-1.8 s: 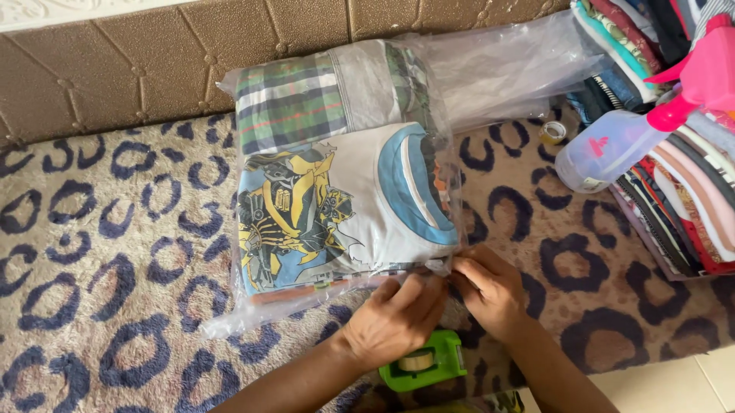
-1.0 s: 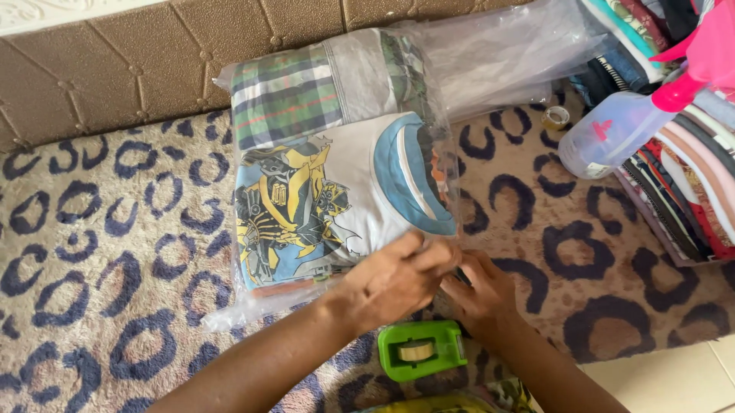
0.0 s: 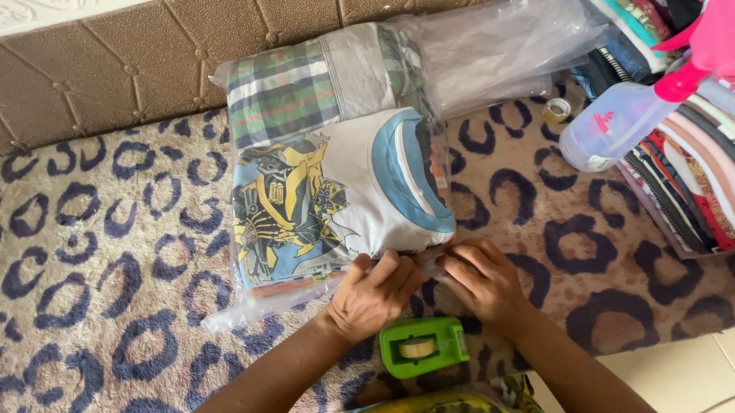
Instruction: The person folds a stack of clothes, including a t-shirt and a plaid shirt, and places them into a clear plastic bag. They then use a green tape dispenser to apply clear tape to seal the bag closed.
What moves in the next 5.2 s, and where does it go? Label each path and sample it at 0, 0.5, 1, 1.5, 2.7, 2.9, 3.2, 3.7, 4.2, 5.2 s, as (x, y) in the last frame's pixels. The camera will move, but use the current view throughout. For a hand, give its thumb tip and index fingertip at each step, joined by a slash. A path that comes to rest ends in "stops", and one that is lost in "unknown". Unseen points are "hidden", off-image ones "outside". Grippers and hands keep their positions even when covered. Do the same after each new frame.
green tape dispenser: (424, 346) (424, 346) (424, 346) (424, 346) (424, 346) (424, 346) (425, 347) (534, 228) (522, 232) (512, 227)
left hand: (406, 270)/(414, 265) (410, 276)/(411, 262) (401, 283)/(414, 276) (383, 275)/(408, 264) (382, 272)/(414, 257) (378, 272)/(414, 256) (377, 277)/(419, 259) (385, 275)/(420, 259) stops
right hand: (439, 268)/(438, 258) (434, 260)/(438, 257) (434, 252)/(439, 254) (439, 261)/(443, 253) (448, 242)/(454, 243) (451, 258)/(457, 241) (440, 370)/(438, 310) (521, 261)/(562, 251) (553, 241)/(549, 240) (566, 261)/(564, 270)

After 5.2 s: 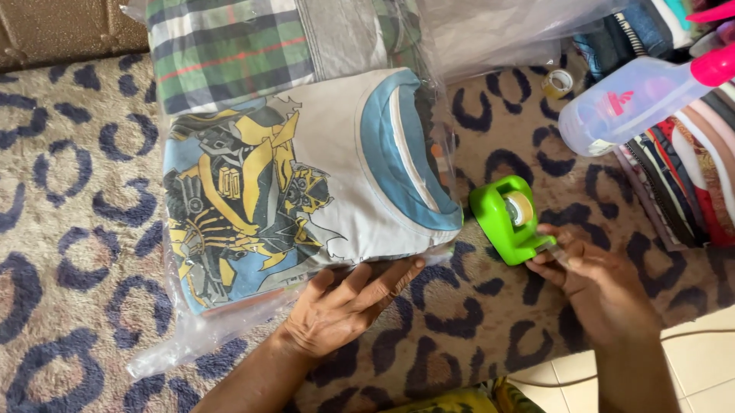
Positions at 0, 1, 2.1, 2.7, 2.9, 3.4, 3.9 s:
clear plastic bag of folded clothes: (302, 135) (309, 138) (314, 138) stops
green tape dispenser: (511, 219) (512, 221) (527, 224) stops
strip of clear tape: (556, 248) (551, 255) (435, 277) (431, 271) (430, 271) (432, 266) (431, 261)
left hand: (373, 283)/(420, 263) (388, 286)/(427, 267) (392, 297)/(407, 288) (391, 293)/(424, 276) (389, 291)/(424, 274) stops
right hand: (568, 260)/(567, 269) (556, 262)/(567, 266) (445, 290)/(445, 287) (434, 279)/(438, 276) (430, 280)/(437, 276) (433, 270)/(439, 274) (435, 267)/(460, 285)

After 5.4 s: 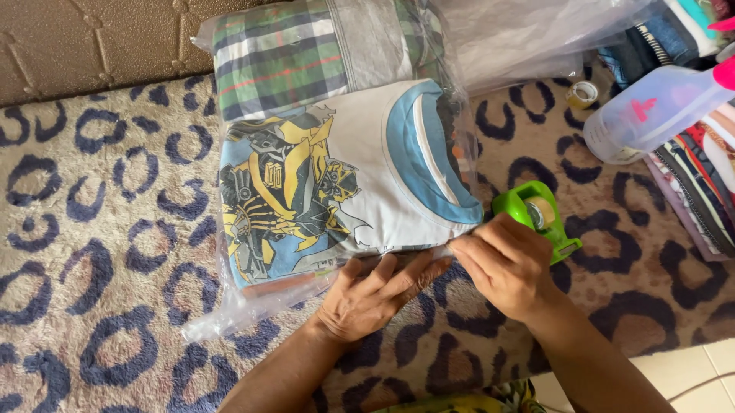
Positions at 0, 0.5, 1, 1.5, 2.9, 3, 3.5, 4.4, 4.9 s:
clear plastic bag of folded clothes: (343, 138) (343, 136) (345, 136) (339, 134) (337, 138) (337, 138) (342, 135) (331, 146) (331, 146)
strip of clear tape: hidden hidden hidden hidden hidden hidden (547, 239) (554, 241) (564, 269)
left hand: (403, 279)/(446, 263) (404, 274)/(445, 259) (443, 270)/(446, 240) (473, 235)/(441, 185) (543, 154)/(533, 135) (503, 149)/(461, 130) (460, 76)/(483, 25) (532, 334)/(544, 270) (536, 328)/(546, 267)
right hand: (450, 235)/(459, 242) (437, 251)/(460, 180) (440, 229)/(455, 175) (435, 258)/(478, 188) (556, 235)/(553, 239) (556, 234)/(552, 241) (560, 238)/(556, 243) (567, 244)/(570, 246) (577, 282)/(575, 284)

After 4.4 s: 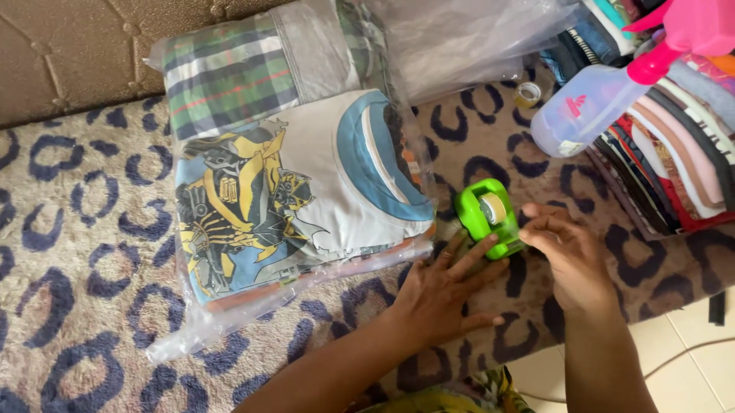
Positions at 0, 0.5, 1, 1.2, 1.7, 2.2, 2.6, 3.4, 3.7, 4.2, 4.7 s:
strip of clear tape: (514, 232) (528, 258) (510, 293) (463, 286) (431, 243) (434, 228) hidden hidden hidden hidden hidden
left hand: (499, 320)/(506, 260) (502, 315)/(508, 257) (459, 321)/(452, 313) (401, 308)/(391, 297) (382, 299)/(417, 284) (374, 283)/(415, 250) (385, 267)/(431, 239) (384, 268)/(436, 256) (385, 271)/(422, 252) (432, 270)/(396, 213) (413, 268)/(409, 220)
right hand: (526, 234)/(529, 236) (540, 268)/(538, 271) (523, 303)/(537, 312) (483, 297)/(497, 301) (445, 255)/(459, 258) (446, 235)/(452, 229) (436, 218)/(447, 218) (459, 264)/(438, 234) (446, 259)/(430, 226) (413, 249)/(415, 175) (409, 238)/(400, 183)

